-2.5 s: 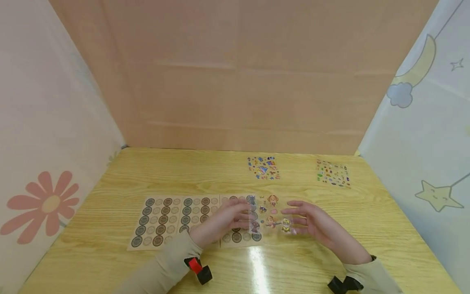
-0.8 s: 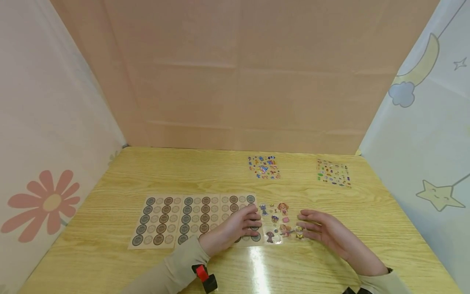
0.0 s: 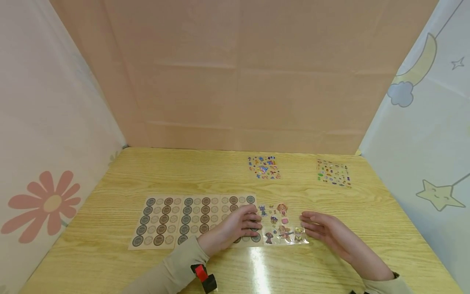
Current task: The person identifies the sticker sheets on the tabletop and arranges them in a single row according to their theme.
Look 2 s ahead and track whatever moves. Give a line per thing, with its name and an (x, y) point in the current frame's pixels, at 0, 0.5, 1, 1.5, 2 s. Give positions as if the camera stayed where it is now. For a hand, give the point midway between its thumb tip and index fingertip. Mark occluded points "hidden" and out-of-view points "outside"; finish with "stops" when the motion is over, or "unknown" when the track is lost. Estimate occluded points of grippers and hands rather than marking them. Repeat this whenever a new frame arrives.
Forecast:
left hand: (259, 211) (259, 205) (249, 175) (243, 161) (243, 158)
right hand: (313, 216) (310, 207) (299, 177) (294, 161) (289, 158)

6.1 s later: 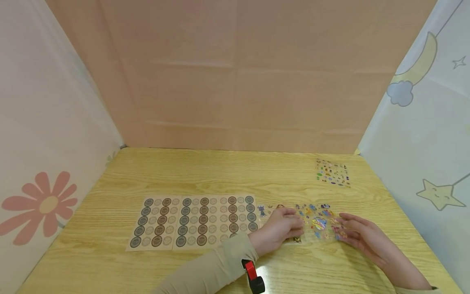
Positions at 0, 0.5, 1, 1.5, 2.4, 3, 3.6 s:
left hand: (305, 219) (306, 219) (306, 219) (306, 218) (305, 218) (306, 205) (299, 172)
right hand: (345, 219) (354, 219) (356, 219) (355, 219) (354, 219) (364, 205) (370, 174)

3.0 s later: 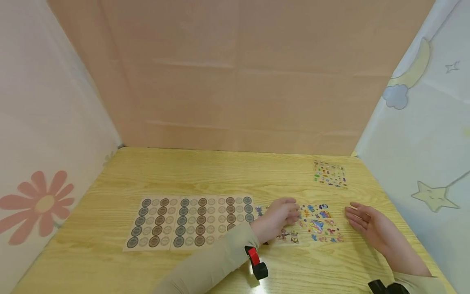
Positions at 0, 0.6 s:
left hand: (303, 206) (297, 173)
right hand: (361, 206) (366, 176)

